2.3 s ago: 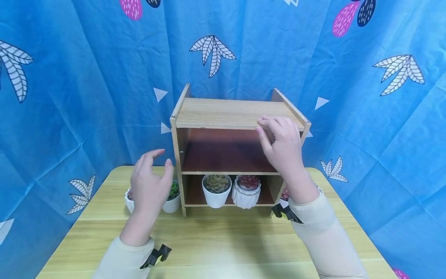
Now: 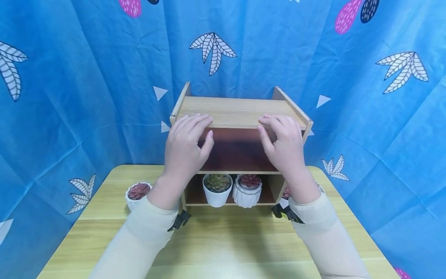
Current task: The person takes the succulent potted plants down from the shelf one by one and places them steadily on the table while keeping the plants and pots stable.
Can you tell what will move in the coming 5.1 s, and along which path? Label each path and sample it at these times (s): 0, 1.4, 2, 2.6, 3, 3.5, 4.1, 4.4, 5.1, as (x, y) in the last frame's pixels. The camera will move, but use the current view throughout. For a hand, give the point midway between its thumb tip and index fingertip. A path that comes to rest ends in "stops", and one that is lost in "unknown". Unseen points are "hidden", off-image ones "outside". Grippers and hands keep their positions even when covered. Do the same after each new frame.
right hand: (257, 123) (266, 133) (265, 156) (264, 172) (262, 182) (258, 189) (254, 187) (251, 185) (246, 183)

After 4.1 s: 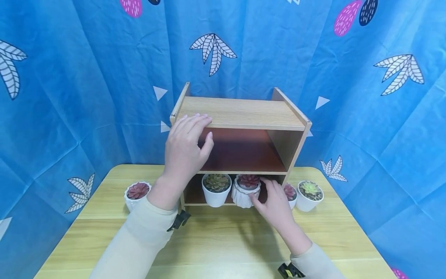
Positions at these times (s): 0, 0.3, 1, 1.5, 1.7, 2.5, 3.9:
red succulent in ribbed white pot: (247, 191) (247, 191) (247, 190) (247, 191) (248, 191) (257, 200) (290, 207)
right hand: (253, 187) (250, 185) (245, 183) (245, 183) (246, 184) (256, 195) (290, 201)

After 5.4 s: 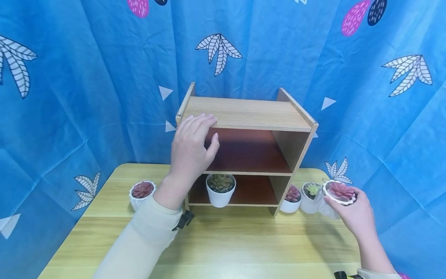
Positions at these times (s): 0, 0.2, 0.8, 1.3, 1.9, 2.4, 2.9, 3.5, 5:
red succulent in ribbed white pot: (336, 198) (339, 198) (348, 196) (350, 196) (347, 201) (344, 203) (341, 206) stops
right hand: (338, 193) (342, 192) (351, 190) (354, 189) (350, 193) (347, 197) (344, 200) stops

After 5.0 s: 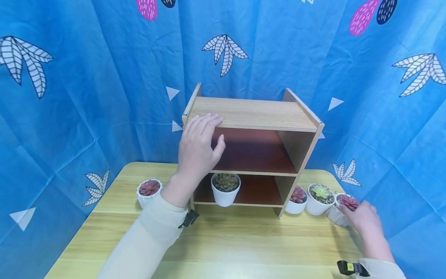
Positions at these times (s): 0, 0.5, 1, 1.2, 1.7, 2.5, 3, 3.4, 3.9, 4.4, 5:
right hand: (352, 206) (346, 204) (340, 199) (337, 198) (331, 195) (313, 187) (304, 180) (297, 171) (289, 156) (283, 139) (273, 124)

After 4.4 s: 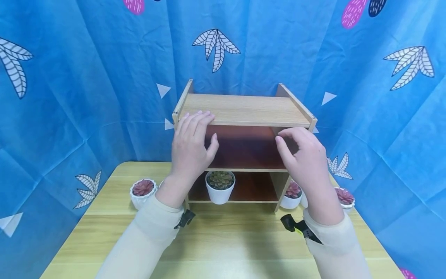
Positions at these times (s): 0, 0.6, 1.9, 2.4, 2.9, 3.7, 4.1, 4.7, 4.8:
left hand: (211, 123) (210, 123) (210, 128) (208, 141) (208, 156) (207, 177) (205, 184) (209, 182) (211, 182)
right hand: (276, 136) (266, 121) (264, 120) unknown

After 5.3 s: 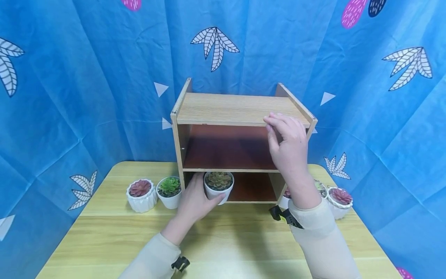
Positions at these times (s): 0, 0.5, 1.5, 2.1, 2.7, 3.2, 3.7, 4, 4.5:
olive-green succulent in smooth white pot: (219, 188) (219, 187) (213, 190) (206, 195) (197, 201) (191, 202) (181, 201) (170, 198) (145, 191)
left hand: (212, 182) (215, 183) (210, 186) (204, 194) (192, 200) (186, 201) (176, 200) (165, 196) (139, 189)

